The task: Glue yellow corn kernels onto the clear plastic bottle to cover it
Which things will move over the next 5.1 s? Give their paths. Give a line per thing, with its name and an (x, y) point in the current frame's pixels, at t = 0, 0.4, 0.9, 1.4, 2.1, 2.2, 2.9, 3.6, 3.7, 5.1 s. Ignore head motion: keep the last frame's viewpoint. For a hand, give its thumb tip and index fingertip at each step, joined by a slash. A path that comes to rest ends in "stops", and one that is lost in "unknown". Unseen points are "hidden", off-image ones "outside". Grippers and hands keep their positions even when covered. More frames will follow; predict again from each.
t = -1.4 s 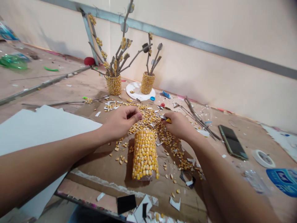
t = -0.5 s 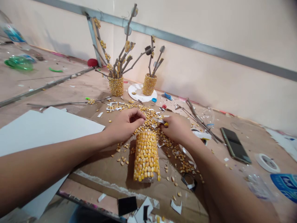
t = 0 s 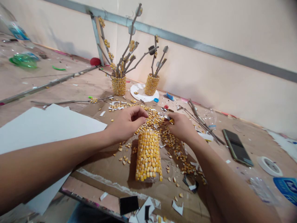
yellow utility knife: (171, 121) (168, 122) (160, 122) (164, 121) (167, 123) (167, 125) (164, 128) (174, 121) (173, 127) (185, 151)
left hand: (147, 119)/(147, 120) (142, 110)/(144, 116) (137, 116)/(143, 116) (140, 120)/(146, 120) (151, 120)/(150, 123) (152, 122)/(150, 124) (153, 127)/(153, 127) (154, 128)/(153, 129) (154, 127)/(153, 129) (154, 154)/(162, 130)
right hand: (167, 122)/(166, 124) (166, 123)/(160, 120) (158, 125)/(152, 123) (157, 122)/(155, 124) (152, 121)/(149, 121) (152, 122)/(148, 122) (151, 137)/(162, 131) (159, 117)/(165, 119) (158, 123)/(158, 120) (169, 153)/(163, 162)

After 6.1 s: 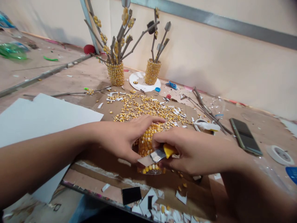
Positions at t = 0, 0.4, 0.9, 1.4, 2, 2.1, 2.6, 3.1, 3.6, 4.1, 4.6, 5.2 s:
yellow utility knife: (169, 151) (174, 144) (183, 113) (180, 120) (180, 115) (180, 115) (180, 116) (177, 120) (180, 120) (205, 109) (219, 153) (195, 147)
left hand: (144, 170)/(164, 123) (145, 169)/(164, 124) (151, 109)/(145, 113) (135, 107)/(140, 107) (133, 104)/(134, 108) (132, 104)/(134, 105) (117, 96)/(123, 98) (114, 104)/(114, 100) (110, 103)/(111, 103) (113, 90)/(114, 86) (97, 93)/(93, 87) (109, 109)/(111, 102)
right hand: (168, 161)/(163, 160) (163, 153)/(162, 151) (178, 118)/(181, 120) (178, 126)/(176, 126) (173, 117)/(176, 121) (173, 117)/(175, 119) (172, 118)/(174, 120) (174, 121)/(172, 122) (178, 121)/(173, 122) (191, 112)/(191, 114) (203, 149)/(206, 156) (181, 144)/(184, 144)

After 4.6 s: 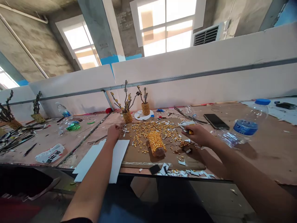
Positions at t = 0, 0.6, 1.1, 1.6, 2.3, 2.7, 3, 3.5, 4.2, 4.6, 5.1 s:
yellow utility knife: (190, 131) (183, 136) (185, 134) (200, 176) (201, 188) (197, 189) (196, 191) (204, 177) (208, 173) (203, 186) (178, 142)
yellow corn kernel: hidden hidden hidden (178, 164) (185, 182) (185, 185) (185, 186) (186, 187) (183, 177) (181, 166) hidden
left hand: (123, 130)/(120, 127) (131, 135)/(131, 131) (134, 130)/(133, 126) (177, 159)/(174, 168) (186, 178)/(184, 186) (186, 182)/(185, 190) (183, 185)/(185, 192) (187, 187)/(186, 197) (184, 175)/(182, 183) (186, 171)/(183, 180) (166, 154)/(158, 139)
right hand: (181, 132)/(187, 137) (175, 137)/(178, 137) (177, 135)/(181, 137) (182, 169)/(179, 163) (199, 198)/(200, 194) (193, 197)/(196, 195) (192, 198)/(195, 197) (198, 179)/(201, 182) (195, 168)/(190, 166) (197, 176)/(184, 176) (173, 150)/(175, 152)

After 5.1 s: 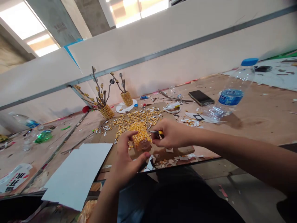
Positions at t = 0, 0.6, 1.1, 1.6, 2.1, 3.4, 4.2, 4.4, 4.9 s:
corn-covered clear plastic bottle: (140, 138) (141, 135) (140, 135) (140, 136) (140, 136) (142, 139) (147, 146) (146, 149) (145, 139)
yellow utility knife: (160, 133) (169, 128) (165, 131) (157, 132) (158, 133) (160, 117) (163, 133) (166, 133) (163, 133)
left hand: (148, 150)/(138, 134) (146, 148)/(130, 122) (145, 150)/(129, 123) (146, 150)/(129, 123) (146, 149)/(130, 122) (147, 150)/(137, 125) (146, 162)/(130, 123) (150, 162)/(134, 123) (155, 151)/(136, 130)
right hand: (156, 143)/(158, 146) (169, 134)/(168, 135) (164, 135)/(164, 136) (149, 136)/(152, 138) (150, 137)/(152, 140) (151, 119)/(156, 124) (152, 143)/(153, 143) (151, 146)/(151, 145) (150, 143)/(150, 134)

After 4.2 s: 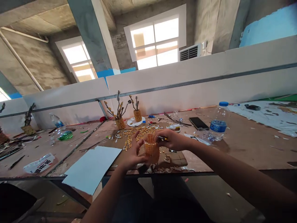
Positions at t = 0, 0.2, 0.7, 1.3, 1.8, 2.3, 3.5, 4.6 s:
corn-covered clear plastic bottle: (152, 149) (151, 151) (150, 146) (155, 148) (152, 146) (141, 138) (148, 142) (149, 141)
yellow utility knife: (163, 139) (165, 139) (164, 141) (166, 144) (168, 144) (173, 144) (191, 146) (200, 151)
left hand: (150, 157)/(142, 131) (152, 158)/(144, 131) (157, 154)/(145, 137) (147, 146)/(150, 143) (143, 138)/(153, 140) (137, 139)/(149, 138) (154, 142)/(145, 129) (124, 160)/(146, 147)
right hand: (155, 145)/(156, 146) (155, 145)/(155, 147) (154, 148)/(155, 141) (154, 138)/(160, 141) (154, 134)/(156, 135) (163, 129)/(161, 130) (186, 146)/(189, 145) (195, 148)/(163, 148)

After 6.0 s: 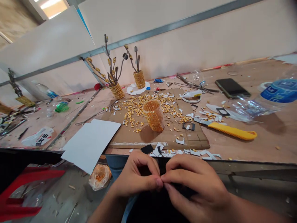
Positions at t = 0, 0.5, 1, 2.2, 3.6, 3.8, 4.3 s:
corn-covered clear plastic bottle: (154, 116) (154, 116) (154, 116) (148, 118) (157, 133) (157, 134) hidden
white glue bottle with yellow label: (192, 95) (192, 95) (211, 122) (184, 102) (192, 115) stops
left hand: (165, 184)/(157, 189) (162, 164)/(152, 162) unknown
right hand: (169, 180)/(161, 184) (156, 154)/(160, 161) (187, 94)/(187, 102) (173, 77)/(179, 85) (171, 89)/(178, 101) (174, 86)/(181, 101) (173, 90)/(180, 99)

